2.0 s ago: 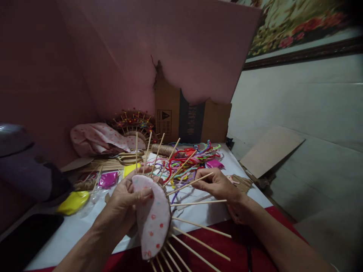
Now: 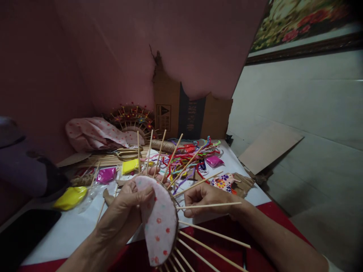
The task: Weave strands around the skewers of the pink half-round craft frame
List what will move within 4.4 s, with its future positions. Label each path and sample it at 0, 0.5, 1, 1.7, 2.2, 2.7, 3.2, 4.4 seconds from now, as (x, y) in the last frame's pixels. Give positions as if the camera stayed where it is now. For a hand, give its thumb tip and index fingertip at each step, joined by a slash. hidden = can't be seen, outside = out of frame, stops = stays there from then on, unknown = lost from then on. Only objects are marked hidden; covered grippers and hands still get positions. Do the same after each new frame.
pink half-round craft frame with skewers: (159, 218) (161, 213) (157, 213) (147, 206) (144, 204) (142, 199) (136, 193) (153, 204)
thin weaving strand: hidden hidden hidden hidden (180, 195) (189, 183) (192, 181) hidden
left hand: (157, 189)/(153, 167) (156, 181)/(154, 182) (158, 189)/(156, 181) (146, 180)/(150, 177) (144, 177)/(152, 173) (142, 175)/(144, 173) (136, 171)/(138, 167) (147, 179)/(148, 175)
right hand: (186, 217)/(196, 214) (181, 196)/(190, 199) (181, 193)/(188, 196) (185, 187)/(191, 191) (184, 198)/(191, 204) (200, 185)/(201, 189) (203, 182)/(207, 188) (175, 210)/(182, 219)

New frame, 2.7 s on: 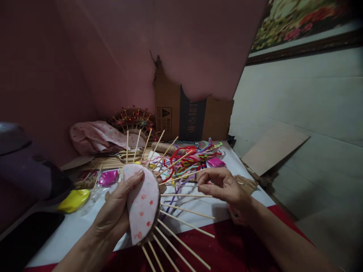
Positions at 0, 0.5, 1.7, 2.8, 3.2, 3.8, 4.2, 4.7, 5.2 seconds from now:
pink half-round craft frame with skewers: (143, 202) (137, 196) (154, 207) (144, 204) (139, 198) (131, 191) (134, 194) (142, 196) (150, 198)
thin weaving strand: (189, 186) (193, 184) hidden hidden (184, 195) (184, 203) (177, 206) hidden hidden
left hand: (143, 178)/(145, 176) (137, 174)/(139, 170) (148, 182)/(149, 178) (140, 173)/(149, 173) unknown
right hand: (200, 188)/(202, 192) (204, 185)/(208, 191) (176, 213)/(184, 222) (182, 206)/(187, 214) (193, 196)/(197, 203) (194, 211)/(196, 218) (184, 210)/(186, 217) (172, 233)/(169, 240) (171, 234)/(175, 239)

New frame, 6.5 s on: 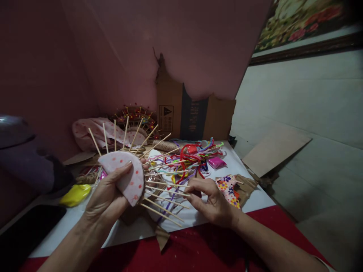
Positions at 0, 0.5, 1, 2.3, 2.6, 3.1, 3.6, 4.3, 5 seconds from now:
pink half-round craft frame with skewers: (127, 175) (124, 173) (125, 175) (150, 184) (147, 181) (121, 171) (92, 163) (83, 160) (78, 159)
thin weaving strand: (177, 191) (181, 193) (180, 193) hidden hidden (165, 196) (154, 228) hidden hidden
left hand: (132, 168)/(133, 155) (130, 169)/(130, 158) (129, 167)/(131, 159) (147, 175)/(143, 163) (143, 172)/(152, 166) (120, 158)/(134, 152) (85, 155)/(105, 142) (70, 152)/(93, 143) (64, 149)/(92, 139)
right hand: (187, 196)/(188, 202) (191, 199)/(195, 207) (190, 201)/(197, 212) (165, 225)/(162, 225) (170, 214)/(173, 219) (175, 213)/(182, 216) outside (201, 186)/(197, 180) (204, 182)/(193, 176)

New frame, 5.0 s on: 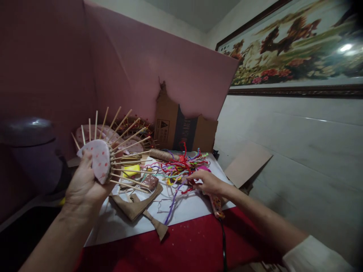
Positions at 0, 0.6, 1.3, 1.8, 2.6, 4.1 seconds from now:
pink half-round craft frame with skewers: (99, 159) (94, 159) (116, 168) (115, 168) (116, 174) (116, 174)
bunch of multicolored pipe cleaners: (183, 165) (183, 165) (184, 163) (187, 163) (191, 162) (198, 149)
left hand: (88, 150)/(110, 143) (85, 150)/(101, 142) (118, 162)/(122, 161) (129, 164)/(111, 153) (165, 181)/(168, 185) (136, 181)/(136, 187)
right hand: (195, 185)/(186, 181) (190, 190)/(186, 190) (181, 183)/(180, 185) (184, 182)/(183, 183) (196, 165)/(195, 166) (204, 145)/(203, 147)

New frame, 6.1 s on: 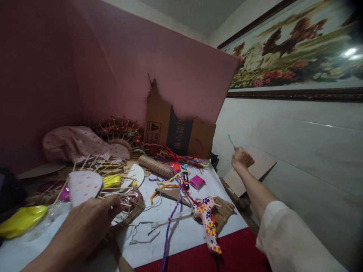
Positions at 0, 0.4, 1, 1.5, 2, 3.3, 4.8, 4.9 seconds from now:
long purple pipe cleaner: (170, 223) (170, 223) (170, 223) (170, 223) (170, 223) (170, 223) (169, 235) (171, 236)
light green pipe cleaner: (232, 142) (166, 143) (164, 146) stops
yellow and purple pipe cleaner pair: (177, 175) (177, 175) (174, 181) (185, 147) (186, 126) (187, 156) hidden hidden
left hand: (117, 206)/(116, 215) (116, 209)/(118, 216) (121, 208)/(124, 211) (118, 206)/(118, 215) stops
right hand: (234, 147)/(233, 149) (176, 142)/(174, 141) (181, 181)/(183, 178) (191, 151)/(194, 158) (194, 132)/(191, 134) (191, 148)/(192, 154) (182, 199)/(176, 201) (178, 204)/(176, 206)

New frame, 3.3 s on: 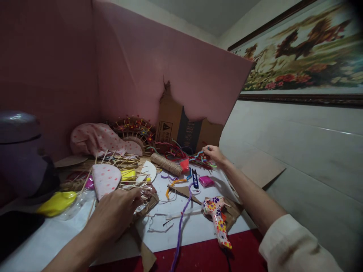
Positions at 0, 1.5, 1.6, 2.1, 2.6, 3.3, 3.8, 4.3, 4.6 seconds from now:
long purple pipe cleaner: (181, 223) (181, 228) (183, 228) (186, 136) (182, 149) hidden hidden hidden hidden
short purple pipe cleaner: (167, 178) (167, 178) (167, 178) (167, 178) (167, 178) (167, 178) (173, 180) (198, 170) (191, 147)
right hand: (202, 148)/(202, 153) (193, 196)/(187, 196) (190, 199)/(188, 201) (198, 141)/(199, 143) (194, 156)/(189, 155) (190, 171)/(186, 170) (184, 180)/(182, 179) (204, 170)/(203, 172) (202, 151)/(197, 150)

